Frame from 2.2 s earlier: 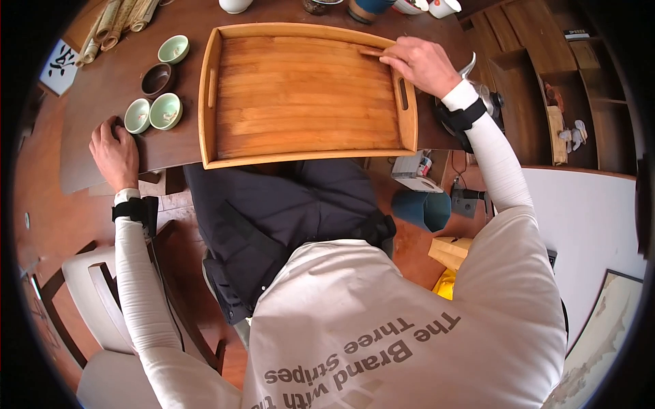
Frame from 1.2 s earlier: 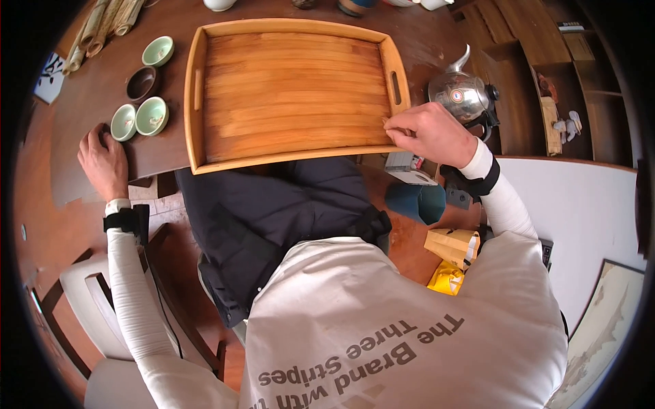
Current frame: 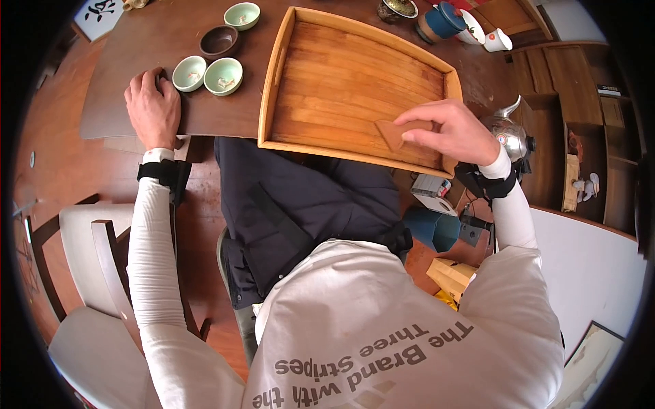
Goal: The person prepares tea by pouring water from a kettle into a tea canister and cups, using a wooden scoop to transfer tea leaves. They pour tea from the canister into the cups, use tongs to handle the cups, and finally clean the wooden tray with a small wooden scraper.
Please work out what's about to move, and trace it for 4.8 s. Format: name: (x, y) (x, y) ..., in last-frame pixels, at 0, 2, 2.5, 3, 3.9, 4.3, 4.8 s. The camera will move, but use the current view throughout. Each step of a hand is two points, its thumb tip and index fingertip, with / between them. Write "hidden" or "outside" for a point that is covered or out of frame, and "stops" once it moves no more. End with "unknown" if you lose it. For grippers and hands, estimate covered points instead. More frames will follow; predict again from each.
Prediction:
small wooden scraper: (401, 131) (407, 138) (395, 122) (387, 115) (408, 100) (372, 90) (370, 78)
right hand: (409, 139)/(400, 125) (427, 152)/(413, 131) (417, 135)/(398, 117) (410, 128)/(392, 109) (425, 108)/(415, 89) (393, 98)/(382, 80) (388, 80)/(382, 65)

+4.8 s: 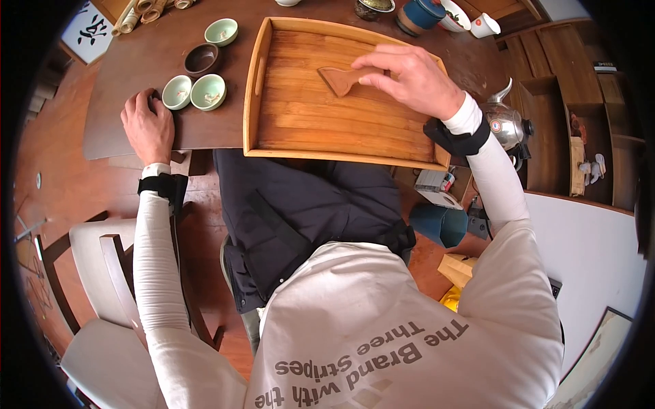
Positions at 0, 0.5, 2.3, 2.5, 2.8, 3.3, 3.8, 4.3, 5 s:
small wooden scraper: (346, 78) (293, 78) (404, 112) (412, 87) (393, 78) (277, 36) (423, 68) (322, 40) (419, 53)
right hand: (364, 77)/(357, 63) (282, 96)/(283, 82) (408, 113)/(420, 111) (416, 83)/(423, 88) (392, 66)/(391, 67) (275, 22)/(267, 24) (417, 51)/(415, 54) (319, 26)/(313, 27) (421, 56)/(421, 51)

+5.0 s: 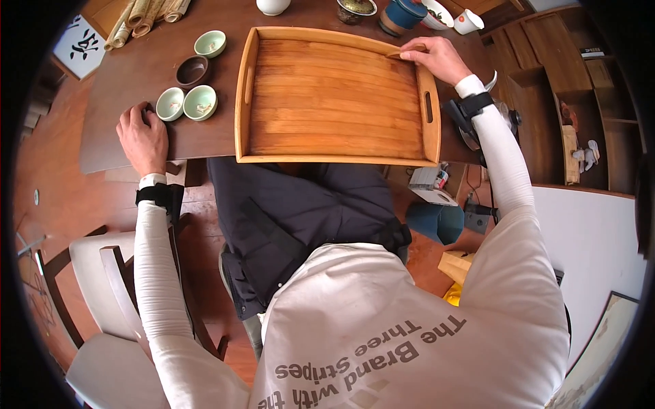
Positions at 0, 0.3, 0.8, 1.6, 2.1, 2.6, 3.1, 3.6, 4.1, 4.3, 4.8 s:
small wooden scraper: (403, 53) (413, 90) (423, 83) (350, 134) (429, 135) (384, 113) (419, 144) (420, 152) stops
left hand: (148, 111)/(144, 103) (147, 110)/(143, 102) (148, 110)/(144, 103) (148, 112)/(143, 104) (148, 111)/(144, 104) (148, 111)/(145, 103) (148, 111)/(145, 105) (142, 106)/(140, 103) outside outside outside
right hand: (404, 56)/(405, 50) (419, 96)/(418, 87) (425, 87)/(426, 80) (342, 130)/(342, 125) (424, 125)/(427, 121) (389, 122)/(389, 111) (430, 156)/(431, 145) (480, 146)/(472, 154) (466, 145)/(458, 158) stops

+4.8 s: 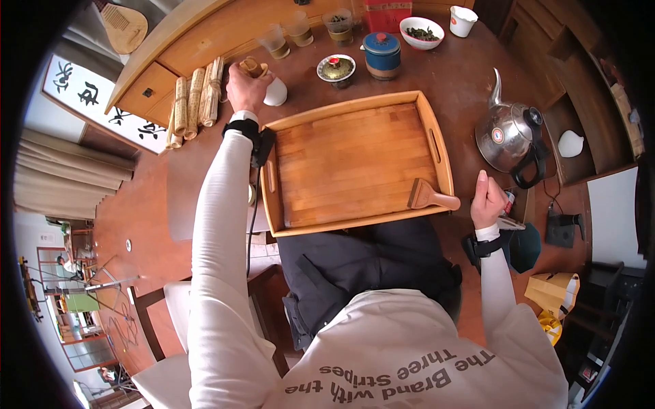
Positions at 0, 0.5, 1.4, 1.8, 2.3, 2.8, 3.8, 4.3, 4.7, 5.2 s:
white holder with wooden tea utensils: (269, 87) (266, 97) (274, 131) (274, 129) (267, 126) stops
patterned lidded tea bowl (gaiwan): (336, 70) (336, 70) (336, 70) (336, 70) (336, 70) (342, 70) (330, 110) hidden hidden hidden
blue lidded tea canister: (382, 55) (382, 55) (382, 55) (382, 55) (382, 55) (382, 55) (382, 55) (382, 55) (386, 58) (414, 81)
left hand: (272, 74)/(240, 64) (268, 89)/(230, 64) (276, 125)/(253, 103) (276, 125)/(254, 103) (336, 78)/(289, 43) (358, 74)/(332, 63) (344, 127)/(323, 98) (390, 73)/(359, 38) (401, 58)/(372, 32) (430, 92)/(402, 40)

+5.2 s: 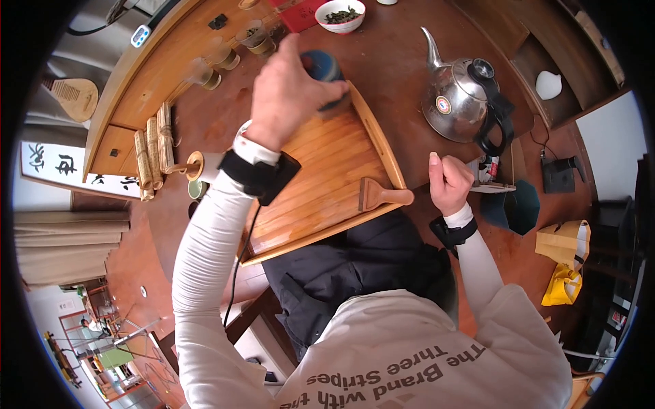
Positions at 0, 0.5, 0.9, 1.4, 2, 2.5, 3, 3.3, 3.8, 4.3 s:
blue lidded tea canister: (322, 78) (337, 95) (329, 103) stops
dark brown teacup: (192, 210) (192, 210) (192, 210) (193, 211) (169, 210) (274, 191) stops
pale green teacup: (194, 240) (194, 240) (194, 240) (194, 240) (194, 240) (194, 240) (194, 240) (194, 238) (244, 239) (269, 227)
left hand: (340, 84)/(295, 39) (352, 110)/(309, 65) (295, 164)/(258, 129) (201, 211)/(184, 210) (184, 210)/(169, 212) (284, 203)/(259, 186) (202, 247)/(181, 221) (204, 247)/(192, 225) (254, 245)/(225, 226) (275, 231)/(244, 211)

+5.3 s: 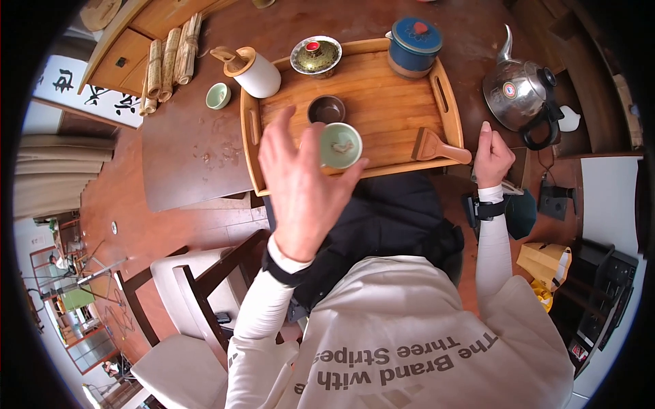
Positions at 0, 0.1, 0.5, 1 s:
pale green teacup: (339, 145) (355, 142) (356, 144) (351, 138)
left hand: (352, 163)/(321, 129) (363, 157)/(342, 126) (363, 156)/(345, 126) (291, 119)/(269, 104)

